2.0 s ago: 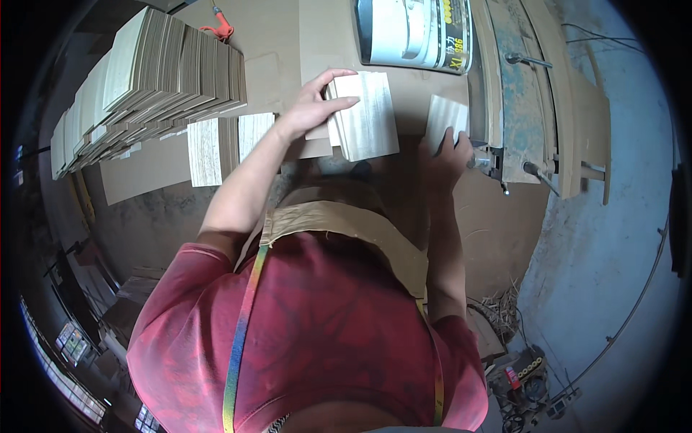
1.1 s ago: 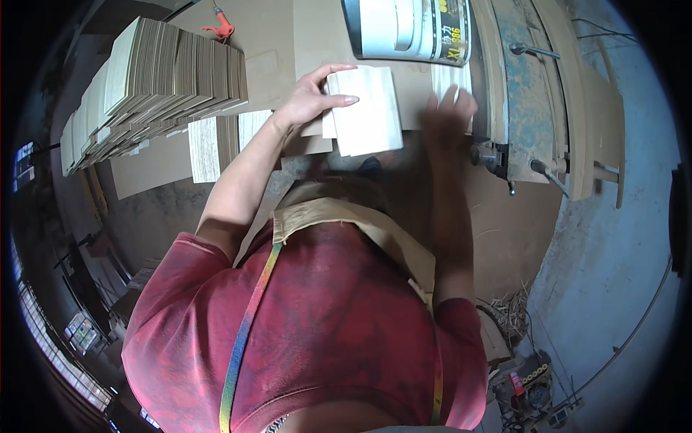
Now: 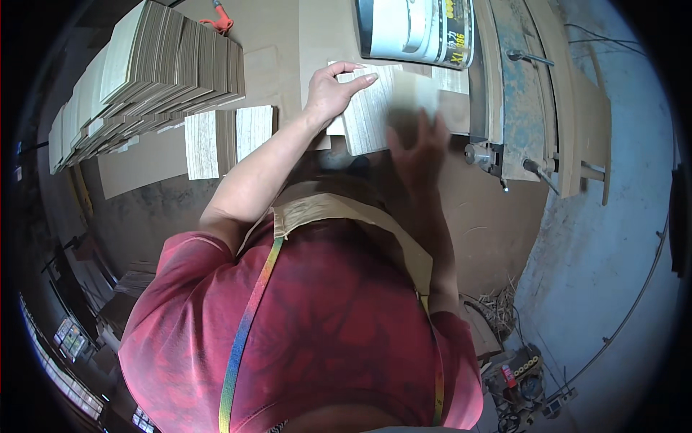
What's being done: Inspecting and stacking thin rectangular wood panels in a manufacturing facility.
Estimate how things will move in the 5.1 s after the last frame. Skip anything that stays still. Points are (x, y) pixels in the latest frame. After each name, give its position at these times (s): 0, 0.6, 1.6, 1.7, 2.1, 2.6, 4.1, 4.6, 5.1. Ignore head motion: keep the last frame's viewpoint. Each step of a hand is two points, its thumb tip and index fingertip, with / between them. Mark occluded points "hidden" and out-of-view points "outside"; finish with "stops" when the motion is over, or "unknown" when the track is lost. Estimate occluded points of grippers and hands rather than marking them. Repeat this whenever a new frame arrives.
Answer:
thin wood panel: hidden hidden hidden hidden hidden hidden (429, 118) (445, 80) hidden
left hand: (366, 85)/(357, 71) (361, 82)/(356, 67) (351, 100)/(358, 73) (348, 102)/(355, 75) (362, 95)/(358, 73) (359, 98)/(358, 83) (356, 101)/(350, 79) (359, 97)/(351, 73) (357, 111)/(350, 77)
right hand: (392, 131)/(420, 111) (382, 121)/(404, 97) (425, 142)/(447, 126) (424, 132)/(443, 117) (419, 87)/(438, 73) (430, 116)/(447, 103) (400, 136)/(424, 116) (369, 113)/(389, 92) (430, 94)/(446, 82)

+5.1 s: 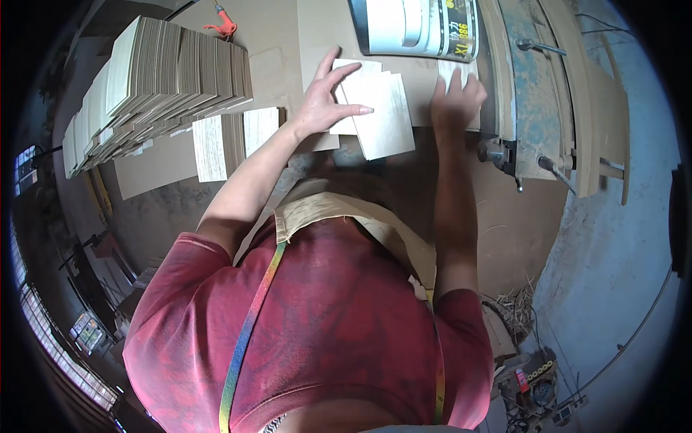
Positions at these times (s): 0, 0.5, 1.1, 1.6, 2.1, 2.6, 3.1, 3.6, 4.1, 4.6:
stack of thin wood panels: (377, 113) (381, 108) (377, 103) (385, 111) (383, 98) (381, 106) (377, 111) (381, 106) (376, 105) (371, 103)
thin wood panel: hidden (424, 100) (456, 69) hidden hidden hidden hidden hidden hidden hidden
thin wood panel: hidden hidden (396, 96) (458, 81) hidden hidden hidden hidden hidden hidden
thin wood panel: hidden hidden hidden hidden hidden hidden (442, 112) (458, 75) hidden hidden
thin wood panel: hidden hidden hidden hidden hidden hidden hidden (404, 100) (458, 83) hidden
left hand: (366, 109)/(357, 74) (377, 96)/(354, 69) (375, 86)/(360, 82) (372, 100)/(359, 86) (381, 86)/(363, 67) (370, 100)/(365, 74) (368, 99)/(359, 78) (378, 105)/(367, 75) (371, 94)/(358, 67) (358, 88)/(355, 71)
right hand: (439, 87)/(455, 74) (405, 130)/(427, 106) (376, 126)/(401, 102) (438, 82)/(455, 74) (370, 126)/(396, 97) (438, 103)/(453, 91) (421, 133)/(444, 118) (391, 124)/(411, 102) (424, 82)/(442, 68) (399, 134)/(417, 116)

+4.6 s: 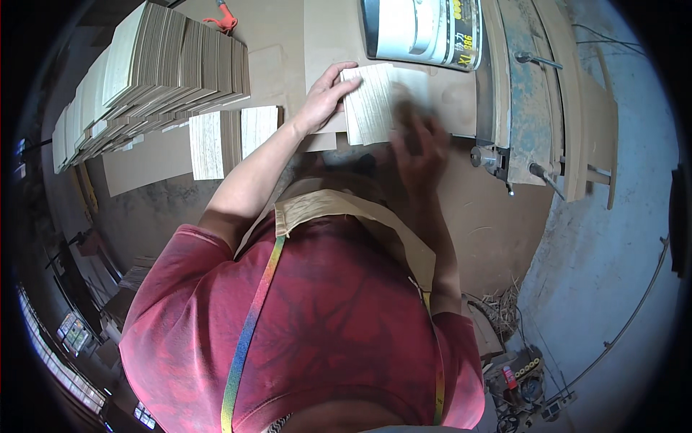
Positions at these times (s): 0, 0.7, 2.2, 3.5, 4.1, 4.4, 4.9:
stack of thin wood panels: (368, 104) (383, 111) (364, 104) (356, 105) (368, 105) (375, 103) (379, 110)
left hand: (356, 89)/(354, 71) (365, 96)/(355, 84) (350, 83)/(345, 71) (331, 95)/(337, 76) (348, 88)/(348, 76) (361, 85)/(360, 76) (362, 88)/(362, 88)
right hand: (394, 136)/(413, 119) (387, 136)/(404, 118) (406, 146)/(425, 132) (430, 112)/(450, 102) (430, 91)/(447, 82) (385, 121)/(403, 100) (427, 83)/(446, 72)

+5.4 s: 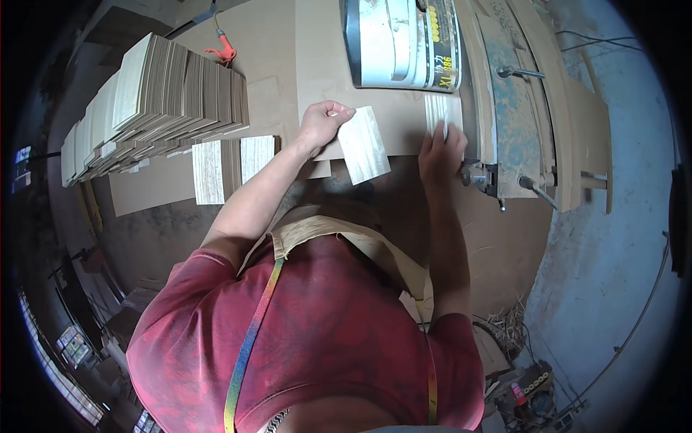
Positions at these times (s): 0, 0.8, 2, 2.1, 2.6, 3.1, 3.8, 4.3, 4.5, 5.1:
stack of thin wood panels: (257, 156) (257, 156) (294, 181) (291, 185) (295, 162) (346, 121) (355, 157) (366, 133) (361, 138) (366, 132)
thin wood panel: hidden hidden hidden hidden hidden hidden hidden hidden (398, 121) (438, 102)
left hand: (350, 113)/(349, 116) (367, 136)/(372, 141) (319, 187)/(330, 184) (318, 191)/(325, 187) (334, 167)/(302, 139) (336, 110)/(306, 89) (370, 130)/(367, 116) (371, 112)/(362, 95) (365, 117)/(362, 96) (357, 110)/(352, 95)
right hand: (431, 135)/(440, 119) (437, 126)/(450, 113) (328, 177)/(342, 152) (325, 177)/(337, 150) (354, 154)/(357, 99) (359, 130)/(379, 81) (380, 125)/(384, 95) (375, 147)/(397, 130) (394, 148)/(414, 135) (404, 104)/(421, 92)

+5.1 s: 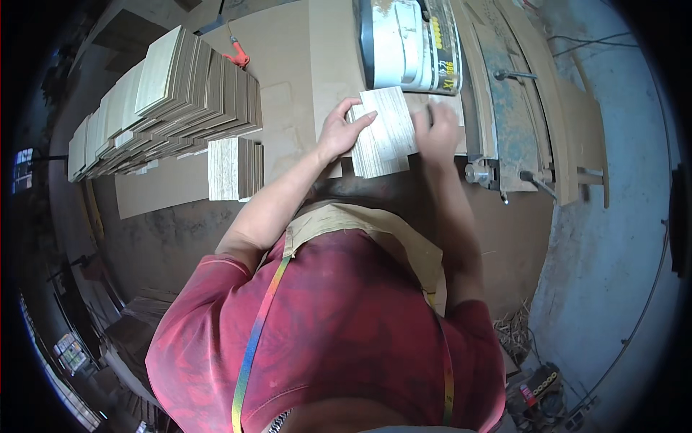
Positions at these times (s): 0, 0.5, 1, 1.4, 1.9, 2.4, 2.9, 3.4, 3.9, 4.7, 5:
stack of thin wood panels: (381, 133) (372, 139) (372, 141) (374, 136) (366, 141) (370, 139) (374, 140) (370, 143) (371, 148) (375, 150) (380, 148)
thin wood panel: hidden hidden (423, 137) (447, 115) hidden hidden hidden hidden hidden hidden hidden
thin wood panel: hidden hidden hidden hidden hidden (416, 136) (449, 114) hidden hidden hidden hidden
thin wood panel: hidden hidden hidden hidden hidden hidden hidden hidden hidden (454, 127) (449, 112)
left hand: (369, 117)/(364, 103) (360, 121)/(362, 111) (364, 122)/(357, 106) (365, 126)/(359, 111) (361, 125)/(358, 110) (366, 117)/(358, 104) (374, 116)/(363, 102) (365, 122)/(360, 115) (366, 126)/(361, 120) (367, 128)/(367, 121) (379, 123)/(374, 115)
right hand: (413, 112)/(429, 101) (432, 139)/(448, 126) (407, 165)/(430, 142) (430, 117)/(446, 105) (433, 145)/(450, 132) (394, 165)/(422, 143) (404, 125)/(420, 109) (435, 129)/(450, 117) (434, 160)/(452, 148) (440, 131)/(453, 118) (387, 163)/(406, 141)

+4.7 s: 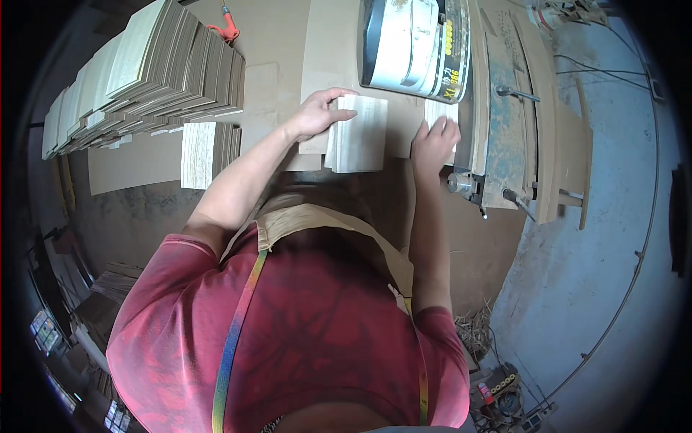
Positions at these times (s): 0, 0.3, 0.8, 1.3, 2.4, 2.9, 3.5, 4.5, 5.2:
thin wood panel: (440, 123) (438, 108) hidden hidden hidden hidden hidden hidden hidden
thin wood panel: hidden (384, 124) (435, 115) hidden hidden hidden hidden hidden hidden
left hand: (353, 111)/(354, 104) (365, 108)/(361, 98) (359, 107)/(358, 104) (354, 103)/(352, 98) (354, 112)/(350, 110) (363, 110)/(357, 104) (366, 110)/(360, 106) (370, 114)/(364, 111) (364, 113)/(357, 114)
right hand: (425, 124)/(440, 114) (368, 148)/(390, 129) (408, 113)/(427, 100) (419, 124)/(433, 115) (421, 129)/(436, 119) (413, 151)/(429, 140) (397, 153)/(419, 140) (415, 115)/(432, 105) (414, 118)/(434, 107)

